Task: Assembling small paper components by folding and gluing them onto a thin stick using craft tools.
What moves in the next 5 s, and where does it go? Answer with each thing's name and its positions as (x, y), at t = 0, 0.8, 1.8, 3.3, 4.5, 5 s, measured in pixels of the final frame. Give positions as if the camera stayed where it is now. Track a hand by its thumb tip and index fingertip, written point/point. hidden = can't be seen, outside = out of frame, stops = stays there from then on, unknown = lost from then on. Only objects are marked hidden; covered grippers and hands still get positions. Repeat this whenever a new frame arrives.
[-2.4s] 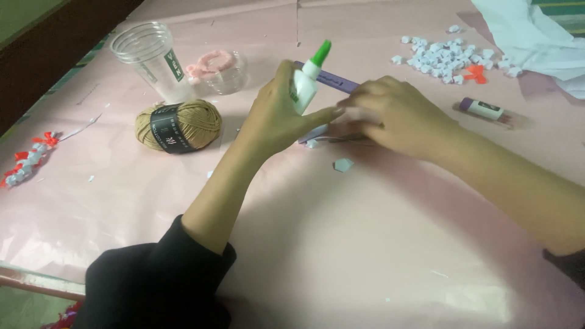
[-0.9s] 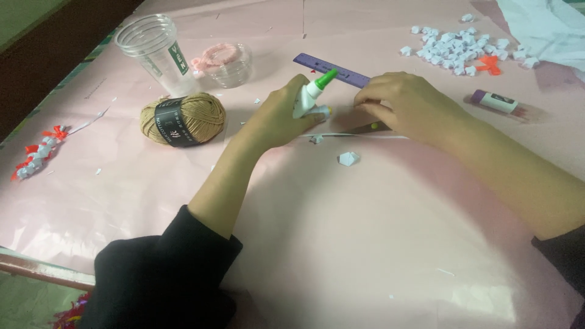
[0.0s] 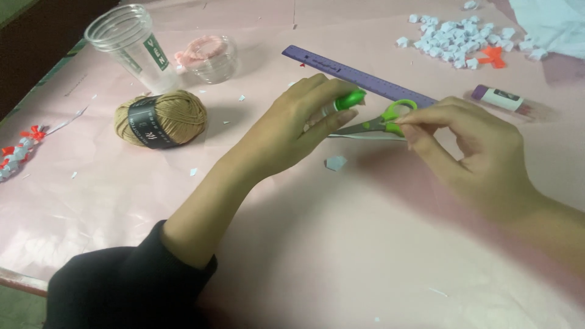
white glue bottle with green nozzle: (315, 116) (329, 130) (326, 131) (336, 130) (339, 138) (338, 147)
thin metal needle: (388, 121) (378, 128) (377, 132) (377, 126) (380, 126) (384, 125)
left hand: (350, 113)/(358, 100) (357, 132)/(354, 132) (357, 131)/(351, 128) (358, 133)/(355, 125) (371, 134)/(363, 124) (374, 140)/(367, 130)
right hand: (408, 128)/(403, 123) (399, 136)/(392, 129) (395, 142)/(387, 136) (399, 139)/(389, 131) (407, 138)/(393, 132) (402, 135)/(395, 129)

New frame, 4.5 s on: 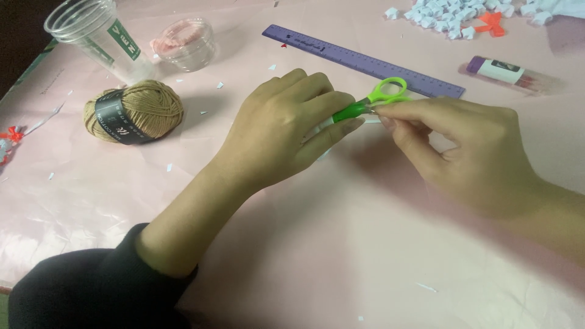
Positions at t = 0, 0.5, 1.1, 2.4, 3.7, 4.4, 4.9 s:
white glue bottle with green nozzle: (324, 123) (322, 133) (321, 136) (319, 125) (319, 124) (319, 125) (322, 129)
left hand: (358, 118)/(350, 106) (361, 124)/(355, 113) (361, 124)/(353, 119) (354, 119)/(347, 109) (355, 117)/(345, 106) (355, 117)/(348, 108) (358, 121)/(354, 109)
right hand: (400, 120)/(385, 114) (394, 117)/(386, 111) (399, 109)/(392, 99) (393, 105)/(385, 103) (394, 107)/(386, 104) (401, 106)/(386, 103) (396, 108)/(385, 105)

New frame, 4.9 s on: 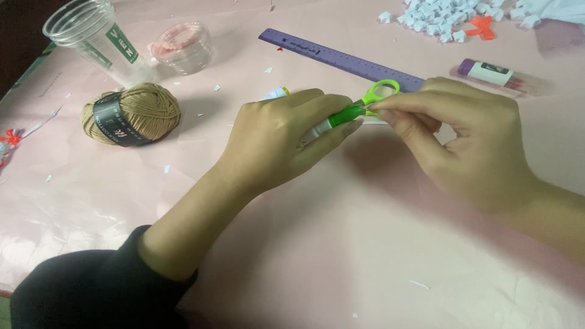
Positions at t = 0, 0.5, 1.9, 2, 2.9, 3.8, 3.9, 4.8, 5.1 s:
left hand: (351, 123)/(347, 111) (354, 122)/(349, 116) (352, 120)/(348, 117) (350, 119)/(348, 112) (343, 119)/(354, 98) (346, 115)/(353, 97) (346, 113)/(353, 96) (348, 116)/(351, 101) (347, 117)/(352, 101)
right hand: (388, 110)/(377, 107) (390, 111)/(378, 106) (407, 96)/(380, 90) (402, 99)/(377, 91) (390, 104)/(388, 105) (390, 107)/(386, 112) (390, 108)/(386, 112) (388, 105)/(384, 107) (392, 100)/(387, 103)

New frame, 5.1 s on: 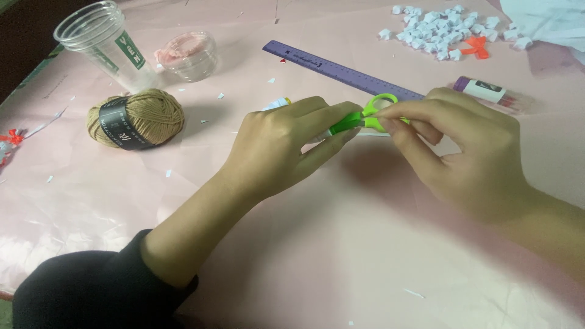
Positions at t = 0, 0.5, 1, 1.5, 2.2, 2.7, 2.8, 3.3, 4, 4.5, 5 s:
right hand: (390, 115)/(386, 117) (390, 118)/(384, 117) (386, 119)/(383, 116) (389, 118)/(383, 117) (388, 117)/(385, 118) (389, 120)/(382, 115) (390, 124)/(382, 114) (385, 134)/(371, 117) (381, 138)/(364, 117) stops

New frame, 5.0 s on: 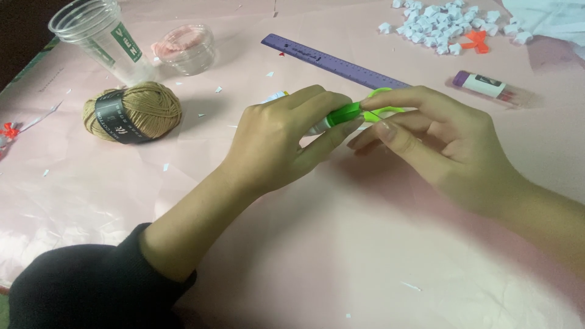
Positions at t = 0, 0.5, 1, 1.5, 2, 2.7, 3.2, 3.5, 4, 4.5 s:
white glue bottle with green nozzle: (317, 126) (317, 126) (318, 126) (317, 125) (305, 112) (301, 112) stops
thin metal needle: (375, 115) (373, 116) (376, 115) (375, 115) (391, 89) (388, 96) hidden hidden hidden hidden
green-handled scissors: (367, 112) (367, 112) (367, 112) (367, 112) (367, 112) (367, 112) (350, 105) stops
left hand: (349, 121)/(346, 115) (350, 121)/(347, 113) (350, 121)/(347, 112) (350, 119)/(347, 111) (335, 101)/(327, 100) (329, 100)/(322, 106) (330, 103)/(322, 107) (329, 102)/(321, 109) (329, 104)/(324, 103) (329, 104)/(324, 105)
right hand: (379, 132)/(363, 112) (377, 134)/(364, 112) (381, 127)/(365, 111) (379, 130)/(363, 109) (394, 91)/(395, 87) (395, 99)/(395, 98) (390, 109)/(390, 110) (391, 118)/(385, 117) stops

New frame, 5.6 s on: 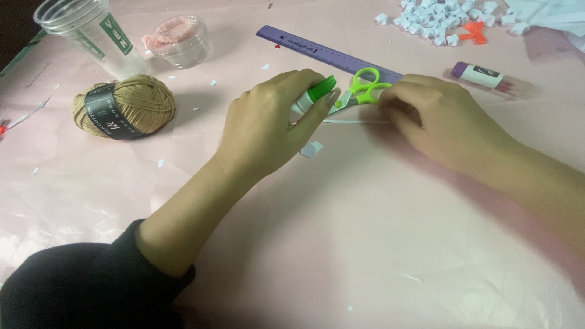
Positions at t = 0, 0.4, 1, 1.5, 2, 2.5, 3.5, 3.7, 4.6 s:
white glue bottle with green nozzle: (300, 105) (300, 105) (300, 106) (301, 105) (300, 104) (262, 89) (280, 89) stops
thin metal needle: hidden hidden hidden hidden hidden hidden hidden (378, 93) (364, 110)
left hand: (330, 95)/(322, 100) (329, 95)/(325, 98) (329, 95)/(322, 102) (329, 95)/(322, 102) (328, 96)/(322, 98) (245, 34)/(268, 29) (284, 42)/outside (327, 75)/(327, 61) (338, 111)/(363, 123)
right hand: (390, 109)/(384, 108) (391, 110)/(383, 107) (393, 111)/(380, 109) (392, 112)/(380, 113) (389, 108)/(383, 109) (387, 104)/(381, 102) (383, 98)/(382, 97) (391, 92)/(391, 92) (376, 111)/(378, 107)

